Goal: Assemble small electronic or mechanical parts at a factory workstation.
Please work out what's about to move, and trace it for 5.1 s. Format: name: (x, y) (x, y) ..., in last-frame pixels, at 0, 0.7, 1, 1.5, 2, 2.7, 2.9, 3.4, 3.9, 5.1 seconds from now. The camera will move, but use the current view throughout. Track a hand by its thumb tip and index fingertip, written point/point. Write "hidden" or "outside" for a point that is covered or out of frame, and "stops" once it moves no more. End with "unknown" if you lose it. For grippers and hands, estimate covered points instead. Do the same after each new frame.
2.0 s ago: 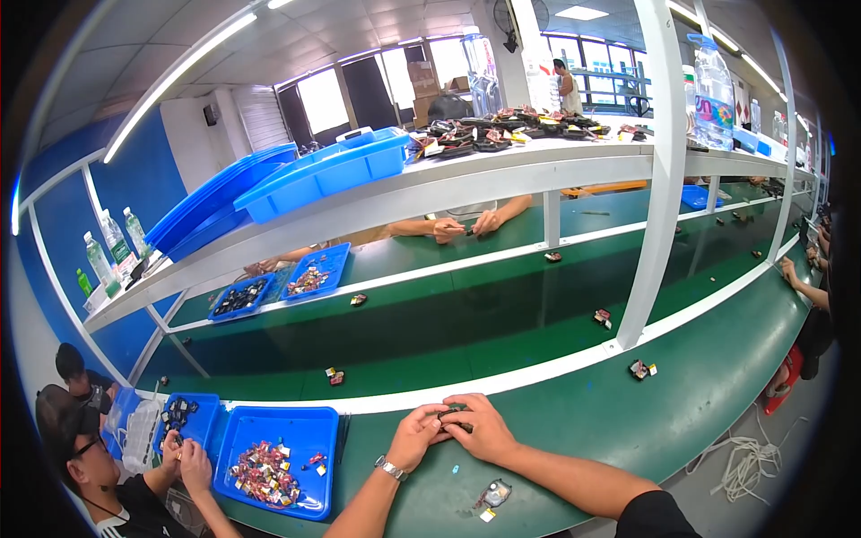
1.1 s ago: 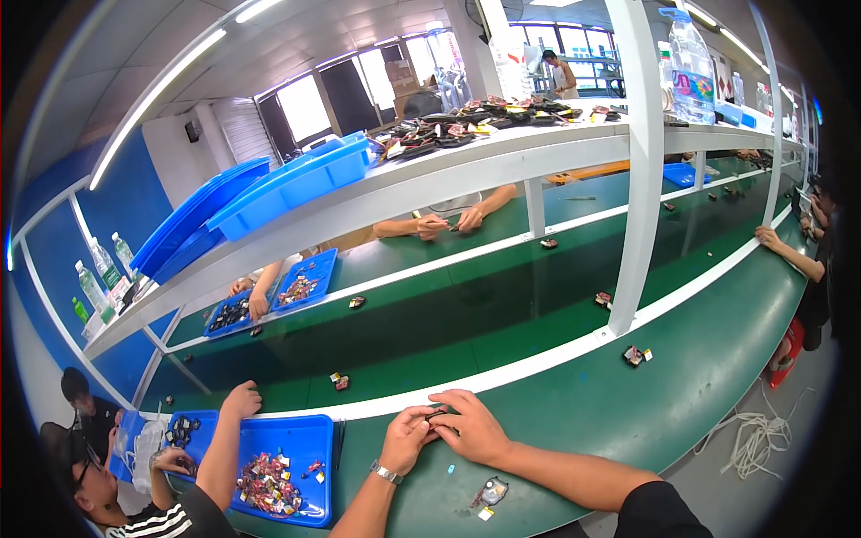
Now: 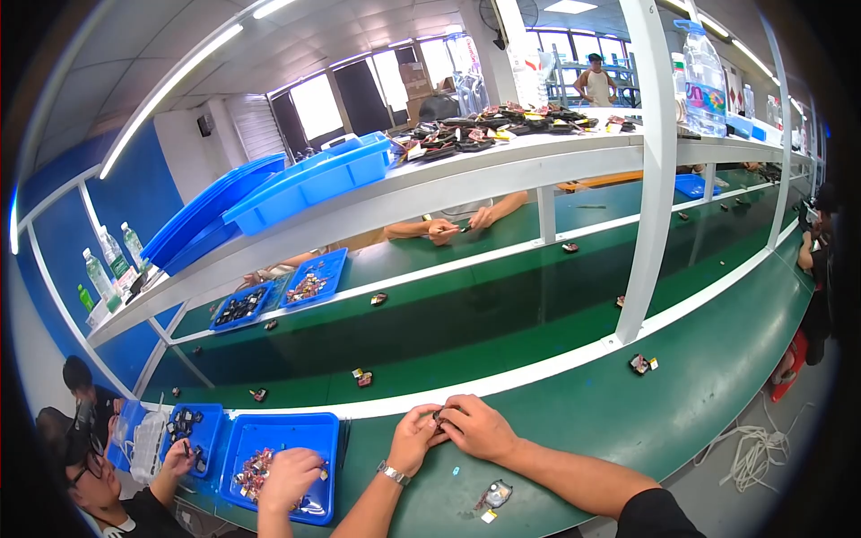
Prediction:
small black electronic module with red board and yellow battery: (440, 418) (442, 417) (443, 419) (440, 419) (443, 418) (444, 419) (444, 419) (453, 420) (484, 354) (517, 347)
small black electronic module with red board and yellow battery: (365, 379) (365, 379) (365, 379) (365, 379) (365, 379) (365, 379) (365, 379) (365, 379) (365, 379) (431, 441)
right hand: (449, 424)/(447, 417) (447, 429)/(447, 420) (449, 429)/(448, 421) (449, 428)/(449, 419) (449, 429)/(448, 416) (449, 423)/(451, 417) (448, 426)/(449, 417) (451, 421)/(451, 412) (489, 348)/(496, 339) (449, 422)/(447, 413)

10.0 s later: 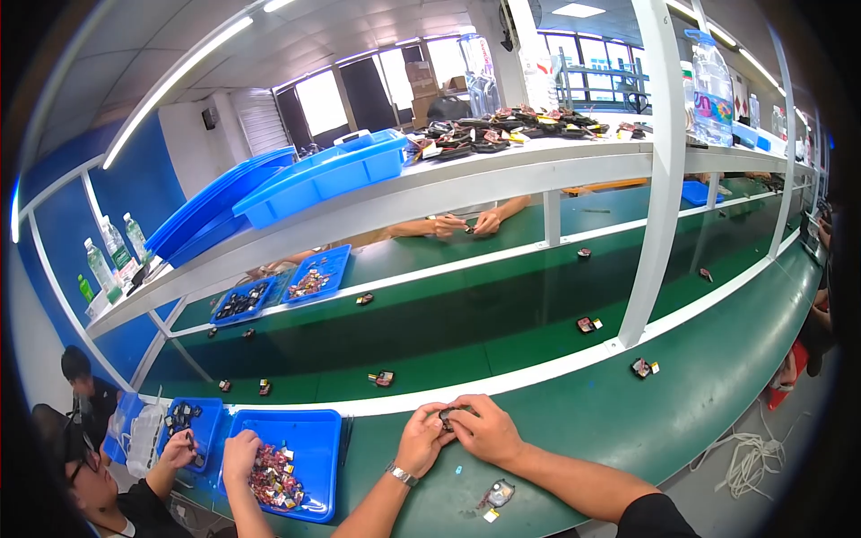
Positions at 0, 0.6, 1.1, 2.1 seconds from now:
small black electronic module with red board and yellow battery: (448, 417) (447, 421) (452, 423) (504, 341)
left hand: (439, 420)/(444, 407) (443, 419)/(446, 407) (444, 418)/(446, 410) (411, 401)/(412, 398)
right hand: (457, 424)/(453, 416) (456, 423)/(453, 417) (456, 418)/(453, 409) (435, 374)/(457, 357)

